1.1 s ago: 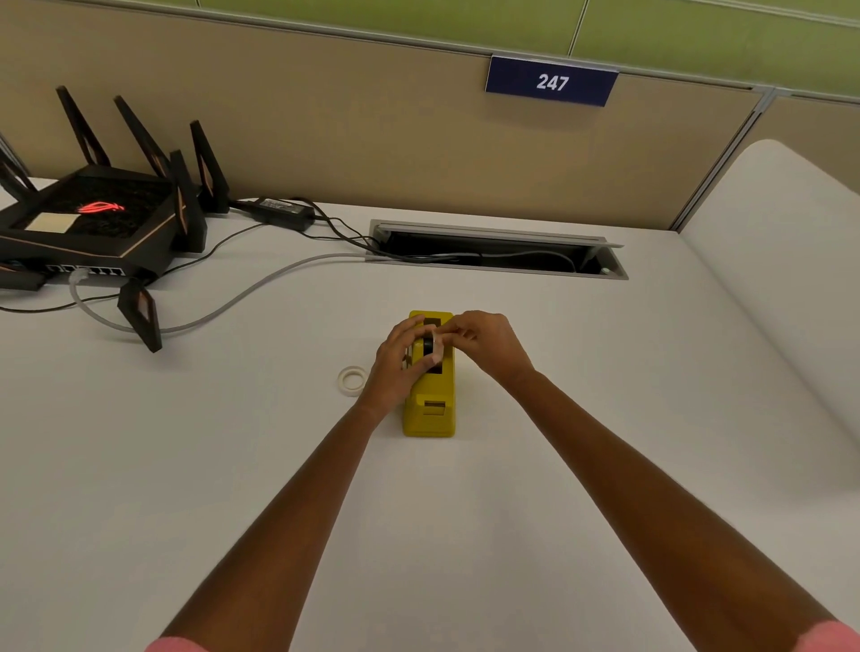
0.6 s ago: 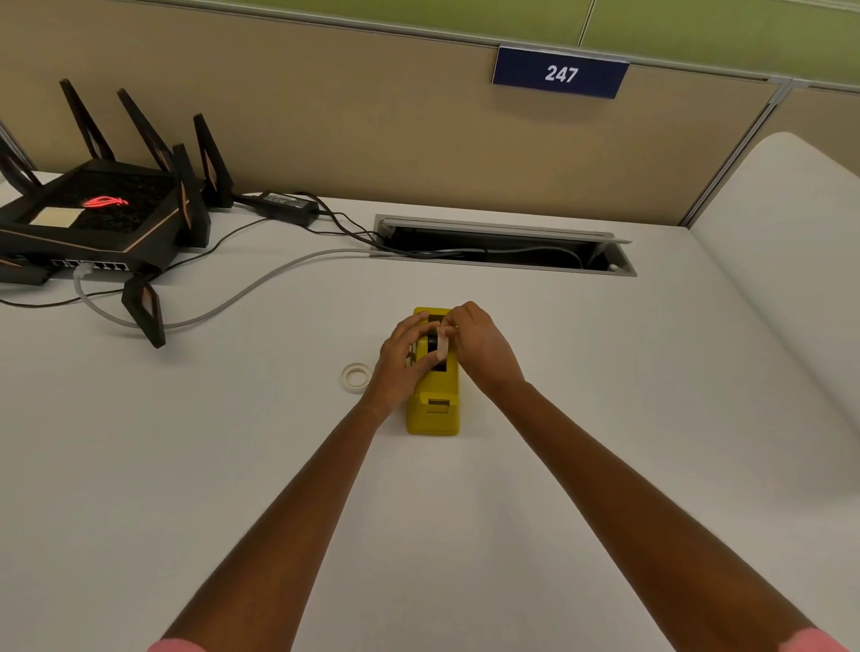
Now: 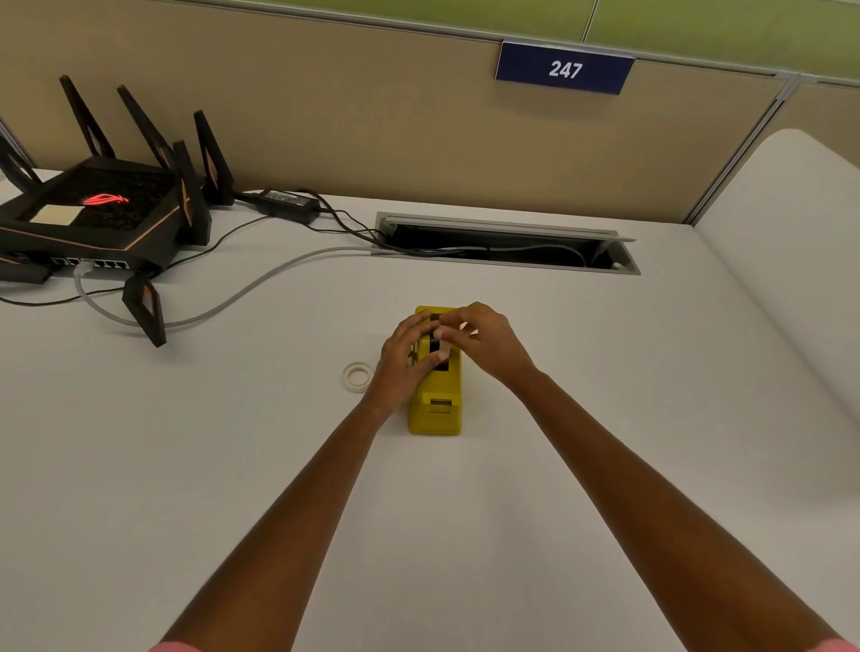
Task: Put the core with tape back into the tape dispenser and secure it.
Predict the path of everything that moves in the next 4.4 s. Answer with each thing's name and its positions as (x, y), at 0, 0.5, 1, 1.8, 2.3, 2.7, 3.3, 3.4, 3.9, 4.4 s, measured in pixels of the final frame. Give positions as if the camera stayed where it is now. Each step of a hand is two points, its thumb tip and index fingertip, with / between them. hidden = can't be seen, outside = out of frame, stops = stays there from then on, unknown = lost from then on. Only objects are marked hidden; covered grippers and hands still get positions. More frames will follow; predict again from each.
left hand: (444, 349)/(436, 320) (444, 351)/(436, 321) (412, 375)/(412, 349) (438, 412)/(414, 372) (439, 412)/(415, 373) (439, 414)/(411, 373) (439, 411)/(410, 374) (437, 412)/(411, 373) (436, 412)/(412, 372) (437, 423)/(410, 374)
right hand: (440, 328)/(442, 320) (442, 320)/(446, 324) (440, 331)/(445, 334) (440, 356)/(446, 357) (442, 370)/(448, 371) (447, 387)/(455, 389) (442, 417)/(449, 418) (441, 422)/(448, 420) (435, 424)/(443, 419) (436, 447)/(442, 421)

